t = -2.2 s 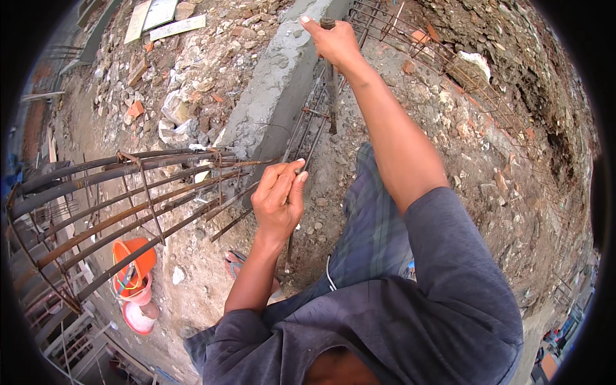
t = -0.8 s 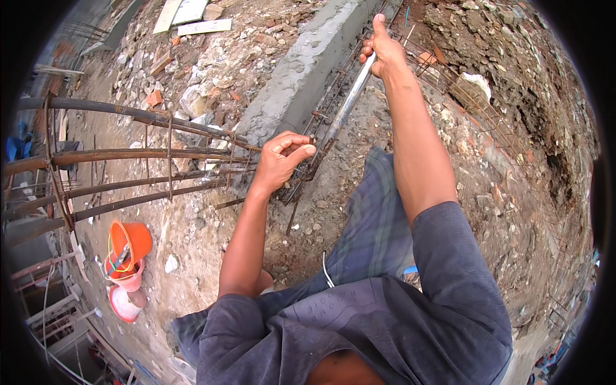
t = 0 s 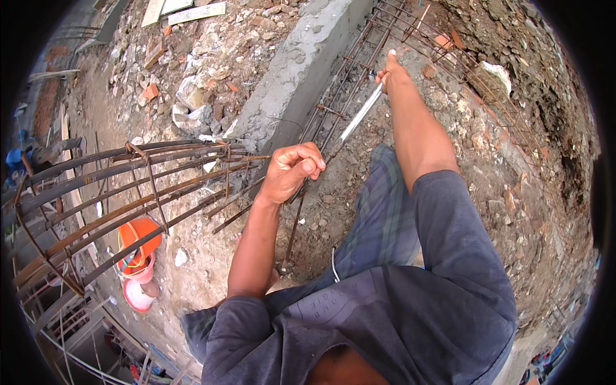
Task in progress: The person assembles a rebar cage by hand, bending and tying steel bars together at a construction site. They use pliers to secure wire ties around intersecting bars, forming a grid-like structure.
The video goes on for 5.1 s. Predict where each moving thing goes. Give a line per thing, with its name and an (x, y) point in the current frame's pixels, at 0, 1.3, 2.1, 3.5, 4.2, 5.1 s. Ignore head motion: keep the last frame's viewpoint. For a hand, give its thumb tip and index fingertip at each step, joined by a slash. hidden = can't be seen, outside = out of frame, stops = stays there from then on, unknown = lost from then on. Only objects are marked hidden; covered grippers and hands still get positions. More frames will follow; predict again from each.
steel pipe rebar-bending tool: (360, 116) (359, 115) (357, 107) (382, 115) (367, 99) (380, 334)
left hand: (309, 165)/(320, 167) (301, 171)/(317, 177) (255, 143)/(297, 140) (280, 156)/(306, 148) (290, 165)/(317, 192) (314, 229)/(305, 182)
right hand: (390, 47)/(383, 64) (384, 52)/(379, 67) (380, 34)/(377, 51) (375, 44)/(381, 60) (339, 1)/(352, 20) (428, 285)/(413, 306)

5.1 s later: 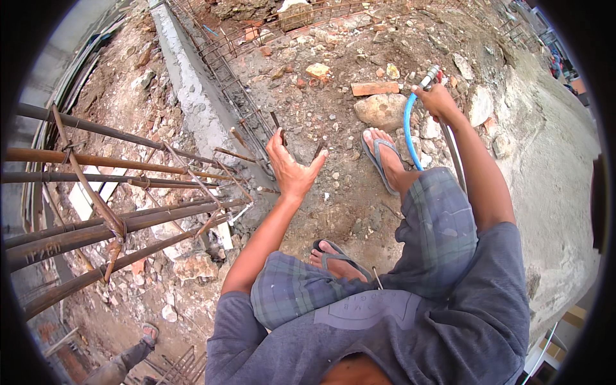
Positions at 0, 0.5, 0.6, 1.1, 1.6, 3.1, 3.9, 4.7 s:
steel pipe rebar-bending tool: (451, 149) hidden hidden hidden hidden (428, 211) (492, 201) (360, 178)
left hand: (321, 153)/(277, 130) (315, 151)/(269, 135) (313, 157)/(268, 142) (295, 212)/(276, 205) (300, 218)/(268, 205) (304, 180)/(296, 170) (314, 195)/(298, 191) (311, 203)/(293, 193)
right hand: (410, 87)/(429, 107) (429, 189)/(436, 198) (424, 182)/(435, 188) (286, 137)/(286, 152) (252, 164)/(267, 175) (434, 225)/(429, 219) (500, 204)/(499, 199) (393, 178)/(398, 171)

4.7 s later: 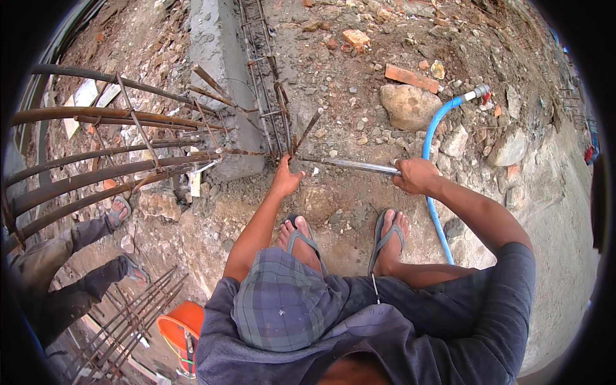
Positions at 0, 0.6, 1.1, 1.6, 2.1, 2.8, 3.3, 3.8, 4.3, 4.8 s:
steel pipe rebar-bending tool: (361, 167) (350, 168) (354, 161) (344, 183) (332, 198) (350, 157) (343, 182) (332, 199) (334, 202) (327, 210)
left hand: (300, 173)/(285, 156) (309, 170)/(305, 170) (316, 163)/(315, 161) (313, 167)/(310, 165) (314, 172)/(310, 169) (314, 156)/(313, 158) (312, 166)/(311, 167) (311, 173)/(300, 171) (316, 175)/(309, 175) (314, 182)/(308, 183)
right hand: (396, 182)/(405, 177) (377, 183)/(385, 178) (370, 174)/(381, 177) (355, 201)/(367, 204) (341, 224)/(350, 225) (355, 167)/(366, 172) (347, 197)/(356, 202) (337, 222)/(346, 223) (352, 230)/(358, 220) (344, 241)/(350, 233)

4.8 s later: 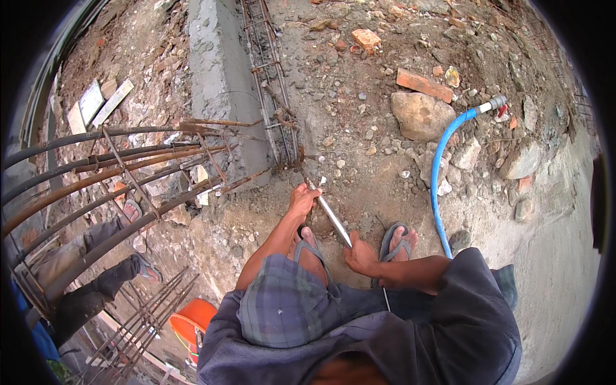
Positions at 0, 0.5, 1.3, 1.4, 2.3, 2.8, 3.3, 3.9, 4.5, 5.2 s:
steel pipe rebar-bending tool: (333, 218) (329, 220) (320, 226) (323, 223) (310, 226) (309, 227) (333, 213) (381, 176) (357, 151) (354, 139)
rusty rebar rod with bent end: (301, 154) (301, 154) (301, 154) (301, 154) (301, 154) (301, 154) (301, 154) (301, 154) (293, 169) (283, 171)
left hand: (321, 189)/(316, 189) (316, 186)/(311, 186) (315, 191)/(311, 186) (315, 187)/(311, 183) (310, 194)/(304, 189) (308, 193)/(301, 187) (321, 181)/(314, 187) (324, 168)/(314, 142) (300, 203)/(274, 201) (278, 192)/(257, 207)
right hand: (349, 250)/(355, 241) (338, 251)/(345, 242) (327, 257)/(335, 250) (329, 255)/(337, 247) (311, 258)/(320, 250) (311, 257)/(321, 250) (358, 246)/(361, 232) (431, 184)/(424, 172) (392, 151)/(387, 144) (396, 128)/(387, 125)

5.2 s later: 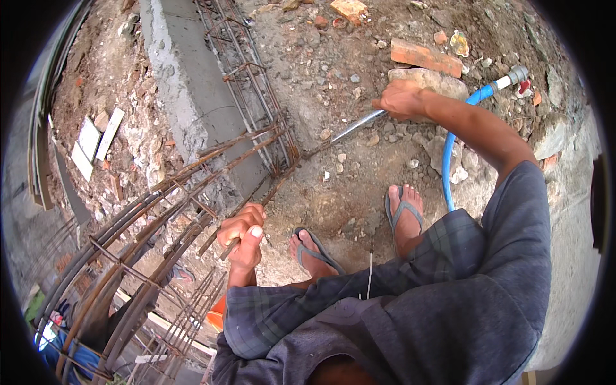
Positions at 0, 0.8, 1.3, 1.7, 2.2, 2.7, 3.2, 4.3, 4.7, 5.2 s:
steel pipe rebar-bending tool: (353, 126) (356, 117) (366, 144) (365, 139) (366, 134) (373, 152) (368, 140) (355, 148) (358, 136) (363, 134)
rusty rebar rod with bent end: (266, 199) (266, 198) (265, 206) (267, 206) (269, 205) (267, 209) (276, 202) (254, 214) (260, 212) (263, 208)
left hand: (260, 229)/(246, 241) (241, 239)/(252, 245) (244, 245)/(253, 249) (245, 243)/(254, 248) (261, 248)/(261, 252) (263, 248)/(261, 251) (271, 238)/(267, 244) (238, 251)/(246, 250) (242, 242)/(250, 246) (245, 243)/(252, 249)
right hand: (400, 108)/(389, 106) (391, 104)/(389, 94) (410, 144)/(410, 132) (407, 141)/(406, 126) (409, 134)/(406, 118) (417, 161)/(420, 148) (407, 144)/(413, 130) (379, 139)/(421, 141) (382, 132)/(419, 124) (388, 133)/(416, 120)

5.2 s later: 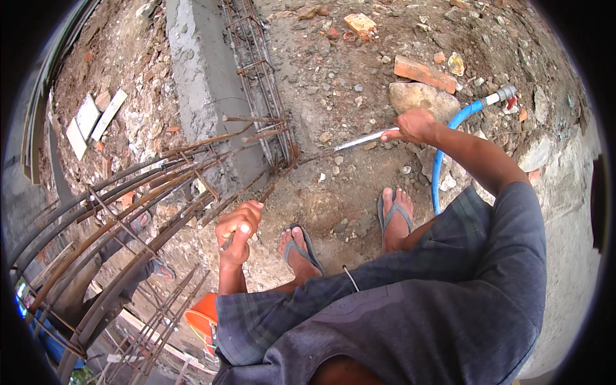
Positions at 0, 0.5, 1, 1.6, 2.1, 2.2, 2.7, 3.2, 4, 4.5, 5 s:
steel pipe rebar-bending tool: (361, 141) (359, 143) (358, 133) (328, 104) (324, 98) (335, 108) (345, 121) (345, 134) (350, 148) (358, 152) (356, 148)
rusty rebar rod with bent end: (267, 194) (265, 195) (263, 193) (268, 188) (272, 179) (269, 181) (266, 187) (249, 215) (275, 207) (284, 153) (269, 181)
left hand: (248, 224)/(251, 234) (248, 224)/(251, 233) (244, 226)/(250, 234) (259, 226)/(261, 235) (268, 219)/(265, 232) (266, 217)/(264, 232) (260, 216)/(262, 226) (229, 234)/(241, 246) (303, 224)/(293, 234) (306, 132)/(299, 148) (290, 164)/(284, 176)
right hand: (385, 140)/(411, 131) (384, 143)/(411, 138) (382, 134)/(403, 120) (335, 87)/(355, 62) (321, 82)/(342, 62) (339, 90)/(364, 73) (364, 110)/(388, 93) (364, 129)/(396, 109) (371, 147)/(404, 137) (375, 157)/(406, 150) (378, 151)/(410, 148)

